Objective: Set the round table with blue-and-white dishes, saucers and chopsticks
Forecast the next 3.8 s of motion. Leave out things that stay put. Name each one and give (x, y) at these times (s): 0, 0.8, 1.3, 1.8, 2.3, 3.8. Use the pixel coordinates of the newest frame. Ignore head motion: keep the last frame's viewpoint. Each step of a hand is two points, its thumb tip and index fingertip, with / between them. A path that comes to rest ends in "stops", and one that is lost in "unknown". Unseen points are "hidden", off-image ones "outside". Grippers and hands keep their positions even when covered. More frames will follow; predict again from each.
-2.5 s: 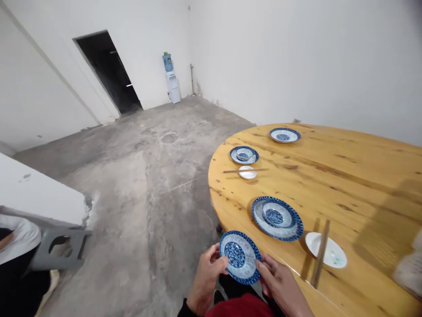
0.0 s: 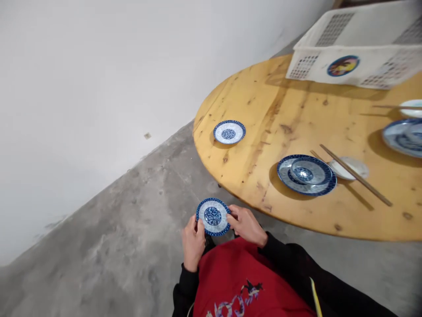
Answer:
small blue-and-white bowl: (213, 217) (209, 157) (224, 127) (230, 125) stops
left hand: (200, 220)/(204, 224) (199, 157)/(202, 161) (216, 124)/(217, 128) (227, 119)/(228, 123) (228, 122)/(229, 125) (228, 112)/(229, 114)
right hand: (226, 217)/(228, 221) (219, 161)/(221, 165) (230, 134)/(229, 136) (237, 133)/(234, 134) (236, 136)/(234, 137) (237, 129)/(236, 133)

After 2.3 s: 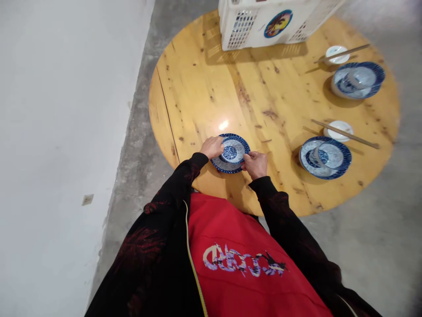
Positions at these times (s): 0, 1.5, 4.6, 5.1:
left hand: (221, 145)/(221, 147) (219, 136)/(215, 135) outside outside
right hand: (243, 157)/(241, 159) (253, 156)/(251, 159) outside unknown

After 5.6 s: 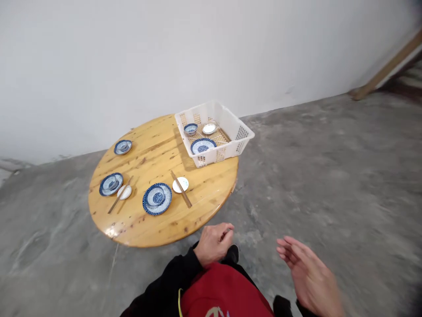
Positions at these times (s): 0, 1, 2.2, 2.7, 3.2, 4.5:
small white saucer: (209, 129) (209, 129) (209, 129) (209, 129) (211, 128) (198, 117)
pair of wooden chopsticks: hidden hidden (219, 124) (219, 124) (218, 126) (219, 111)
left hand: (228, 233)/(235, 232) (195, 157)/(198, 155) (208, 128)/(209, 131) (206, 132)/(206, 136) (209, 131)/(205, 133) (192, 124)/(193, 127)
right hand: (288, 244)/(284, 240) (234, 129)/(234, 132) (224, 139)/(223, 141) (223, 140)/(225, 140) (223, 141)/(225, 141) (219, 124)/(219, 127)

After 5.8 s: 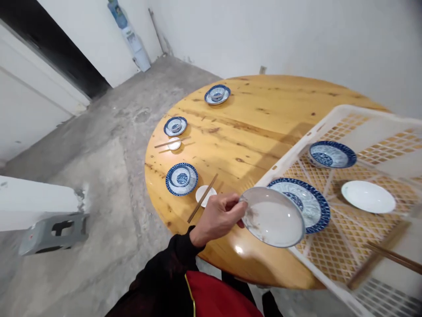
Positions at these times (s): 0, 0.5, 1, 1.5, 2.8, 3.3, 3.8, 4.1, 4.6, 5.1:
small white saucer: (272, 217) (113, 239) (97, 223) (100, 175) (149, 98) (187, 98) (203, 102) (205, 103) (205, 101) (205, 99)
pair of wooden chopsticks: (263, 245) (108, 260) (115, 196) (127, 159) (133, 93) (152, 84) (167, 69) (171, 67) (175, 66) (187, 69)
left hand: (247, 204)/(236, 219) (120, 232)/(117, 243) (101, 224)/(99, 234) (102, 178)/(100, 186) (151, 101)/(148, 105) (189, 100)/(186, 102) (205, 105)/(202, 106) (207, 106)/(204, 106) (208, 104)/(204, 105) (187, 93)/(185, 98)

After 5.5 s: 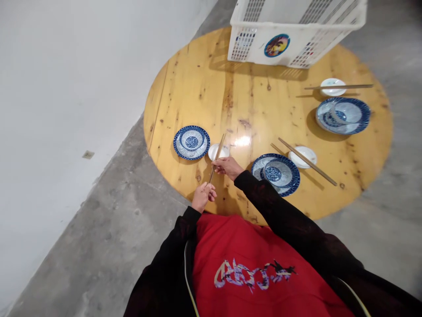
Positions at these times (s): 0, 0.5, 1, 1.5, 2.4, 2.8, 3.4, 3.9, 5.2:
pair of wooden chopsticks: (216, 159) (214, 158) (214, 158) (216, 155) (217, 154) (215, 153) (215, 153) (217, 150) (222, 153)
left hand: (213, 182)/(213, 189) (214, 179)/(214, 188) (214, 180)/(213, 187) (217, 174)/(216, 182) (214, 174)/(215, 181) (212, 174)/(213, 182) (214, 162)/(210, 162) (219, 151)/(212, 151) (236, 190)/(235, 190)
right hand: (210, 163)/(215, 165) (209, 167)/(212, 170) (211, 166)/(215, 169) (208, 168)/(213, 173) (209, 166)/(214, 173) (213, 166)/(215, 173) (223, 175)/(225, 181) (239, 191)/(240, 196) (248, 196)/(247, 202)

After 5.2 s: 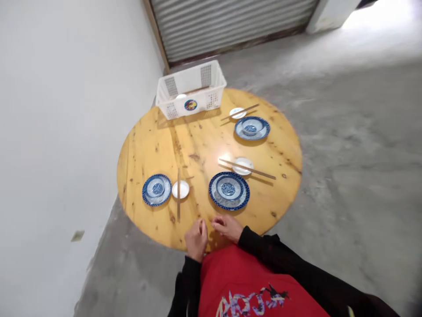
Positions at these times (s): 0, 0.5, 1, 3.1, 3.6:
left hand: (203, 222)/(205, 221) (240, 229)/(243, 232) (269, 223)/(271, 223) (337, 96)/(337, 98) (296, 69)/(297, 73)
right hand: (213, 224)/(215, 230) (247, 224)/(249, 229) (278, 224)/(281, 233) (338, 92)/(335, 104) (297, 71)/(295, 80)

